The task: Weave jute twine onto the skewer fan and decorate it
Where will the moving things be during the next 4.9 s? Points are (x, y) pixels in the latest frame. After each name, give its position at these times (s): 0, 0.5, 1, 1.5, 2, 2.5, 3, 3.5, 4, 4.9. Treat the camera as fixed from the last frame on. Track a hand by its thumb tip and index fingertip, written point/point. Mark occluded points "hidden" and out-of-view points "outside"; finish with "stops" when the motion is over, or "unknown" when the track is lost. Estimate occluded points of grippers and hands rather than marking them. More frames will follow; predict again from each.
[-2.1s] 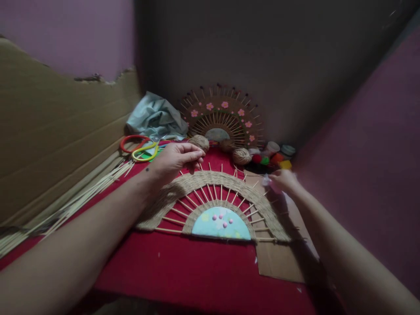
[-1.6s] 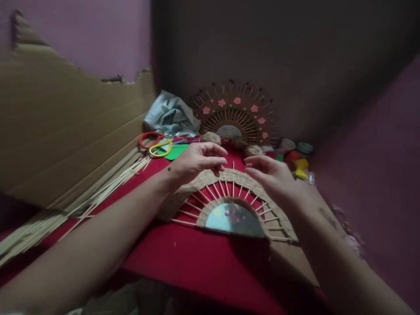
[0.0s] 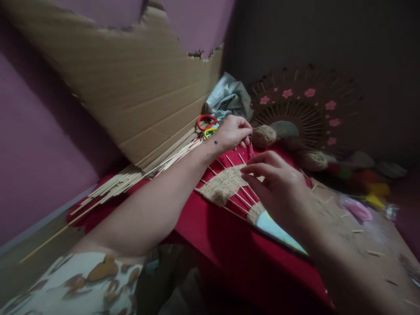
pink clay petal: (281, 218) (281, 218) (281, 218) (281, 218) (281, 218) (284, 207) (223, 188) stops
left hand: (250, 132)/(254, 134) (250, 134)/(253, 138) (250, 134)/(253, 137) (250, 134)/(253, 136) (251, 136)/(253, 139) (248, 137)/(253, 140) (249, 137)/(252, 141) (249, 137)/(252, 140) (249, 136)/(252, 140) (249, 139)/(250, 142)
right hand: (244, 175)/(237, 178) (221, 187)/(215, 190) (222, 193)/(216, 196) (235, 194)/(222, 183) (306, 210)/(303, 214) (285, 205)/(282, 207) (225, 187)/(223, 190) (225, 194)/(219, 194) (252, 187)/(236, 185) (296, 220)/(290, 224)

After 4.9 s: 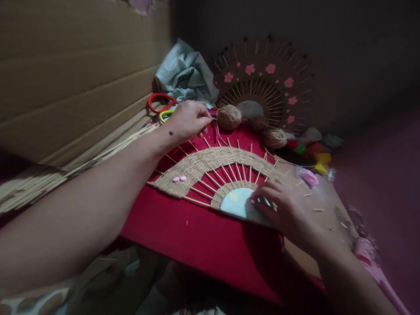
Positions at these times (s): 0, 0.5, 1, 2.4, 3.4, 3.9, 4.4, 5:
pink clay petal: (253, 200) (255, 173) (248, 170) (182, 176) stops
left hand: (210, 121)/(211, 125) (237, 152)/(244, 148) (245, 156)/(250, 156) (218, 115)/(220, 121) (217, 114)/(219, 121) (216, 114)/(219, 121) (195, 136)/(200, 141) (179, 174)/(185, 174)
right hand: (257, 198)/(252, 203) (254, 175)/(256, 176) (244, 165)/(244, 159) (185, 176)/(179, 182) (187, 178)/(174, 183) (192, 174)/(170, 172) (204, 175)/(187, 177) (209, 202)/(197, 197)

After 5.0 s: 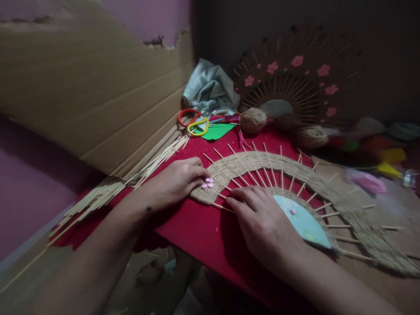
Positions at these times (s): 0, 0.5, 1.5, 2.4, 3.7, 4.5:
pink clay petal: (293, 211) (293, 211) (293, 211) (296, 208) (234, 191) (206, 180)
left hand: (208, 180)/(213, 180) (211, 179)/(209, 181) (210, 180)/(208, 181) (206, 171)/(207, 172) (203, 175)/(205, 178) (207, 181)/(206, 187)
right hand: (238, 208)/(226, 203) (253, 212)/(238, 206) (319, 193)/(308, 186) (300, 208)/(293, 211) (236, 194)/(234, 201) (238, 203)/(229, 207)

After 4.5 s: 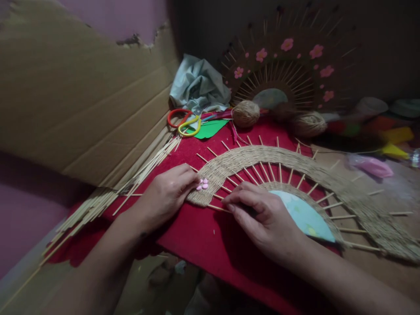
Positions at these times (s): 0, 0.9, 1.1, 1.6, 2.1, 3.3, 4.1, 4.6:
left hand: (200, 183)/(200, 188) (184, 187)/(192, 181) (174, 189)/(178, 181) (179, 183)/(195, 174) (189, 185)/(205, 175) (191, 184)/(207, 173) (191, 185)/(207, 176) (190, 186)/(208, 178)
right hand: (232, 204)/(223, 208) (231, 207)/(222, 210) (227, 208)/(224, 212) (226, 216)/(228, 223) (196, 239)/(190, 197) (202, 229)/(198, 193) (195, 229)/(192, 192) (195, 225)/(195, 190)

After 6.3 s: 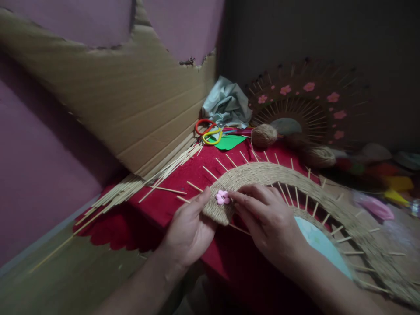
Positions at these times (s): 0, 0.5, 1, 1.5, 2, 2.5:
left hand: (212, 187)/(225, 180) (212, 188)/(226, 180) (213, 188)/(228, 181) (213, 190)/(223, 187) (213, 190)/(228, 185) (211, 184)/(234, 180)
right hand: (239, 205)/(227, 194) (229, 194)/(224, 197) (231, 192)/(226, 197) (227, 210)/(218, 191) (218, 224)/(216, 197) (221, 241)/(220, 202)

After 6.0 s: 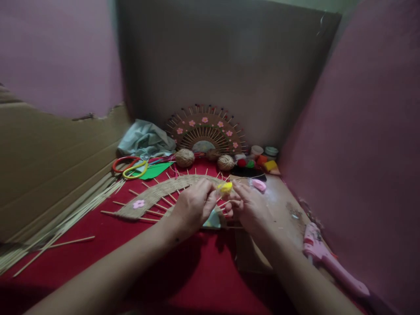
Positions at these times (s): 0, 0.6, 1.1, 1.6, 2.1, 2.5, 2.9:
yellow clay in plastic wrap: (226, 187) (220, 194) (220, 195) (221, 195) (218, 196) stops
left hand: (216, 192)/(215, 197) (220, 200)/(218, 206) (219, 204)/(220, 209) (219, 207)/(218, 214) stops

